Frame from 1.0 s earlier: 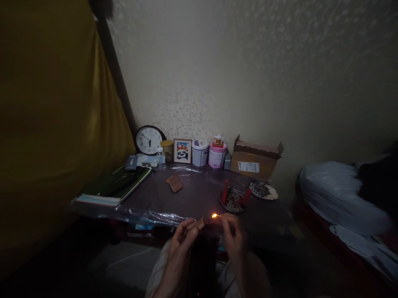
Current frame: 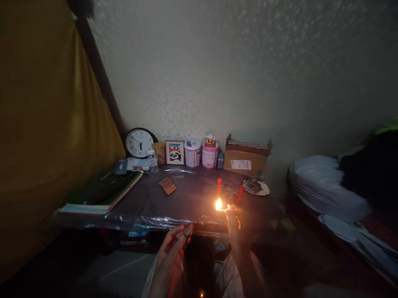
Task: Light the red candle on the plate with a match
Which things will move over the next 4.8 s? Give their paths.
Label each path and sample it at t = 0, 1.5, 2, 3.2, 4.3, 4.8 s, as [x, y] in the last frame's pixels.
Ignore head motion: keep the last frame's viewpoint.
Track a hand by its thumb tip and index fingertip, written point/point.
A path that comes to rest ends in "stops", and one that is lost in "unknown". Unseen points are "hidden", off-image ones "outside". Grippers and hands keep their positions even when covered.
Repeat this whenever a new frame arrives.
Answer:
wooden matchstick: [223, 210] [226, 201] [226, 199] [231, 188] [229, 181] [229, 179]
right hand: [229, 209]/[232, 202] [233, 202]/[231, 205] [232, 200]/[233, 202] [237, 192]/[239, 191] [233, 180]/[235, 185] [234, 176]/[234, 181]

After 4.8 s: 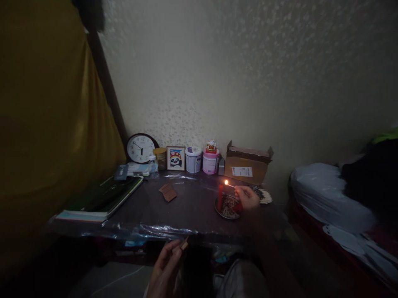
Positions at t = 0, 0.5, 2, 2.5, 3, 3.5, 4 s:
wooden matchstick: [231, 186] [228, 185] [225, 186] [231, 182] [239, 177] [225, 199] [218, 209]

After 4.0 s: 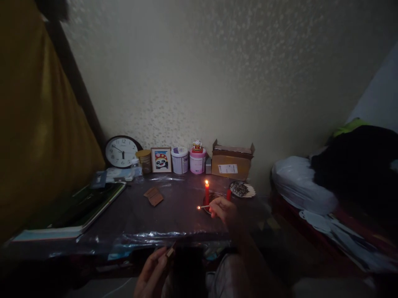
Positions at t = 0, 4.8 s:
small brown matchbox: [170, 252] [181, 242]
right hand: [211, 202]/[211, 208] [185, 240]/[184, 239]

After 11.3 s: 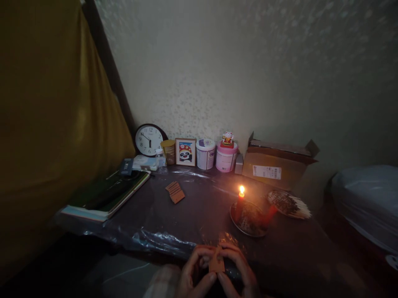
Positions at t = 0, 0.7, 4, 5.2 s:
small brown matchbox: [216, 263] [217, 263] hidden [209, 258]

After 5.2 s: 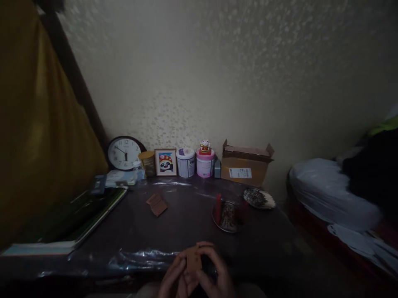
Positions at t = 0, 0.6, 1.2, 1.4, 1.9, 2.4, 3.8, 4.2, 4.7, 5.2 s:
small brown matchbox: [193, 260] [188, 270] [189, 267] [191, 266] [191, 266] [191, 266] [192, 283] [193, 287] [193, 290] [192, 291]
right hand: [198, 270]/[196, 256] [192, 281]/[188, 265] [192, 277]/[189, 259] [192, 274]/[189, 259] [192, 274]/[190, 255] [191, 271]/[189, 255] [204, 260]/[203, 263] [203, 265]/[196, 268] [202, 268]/[197, 273] [202, 270]/[199, 276]

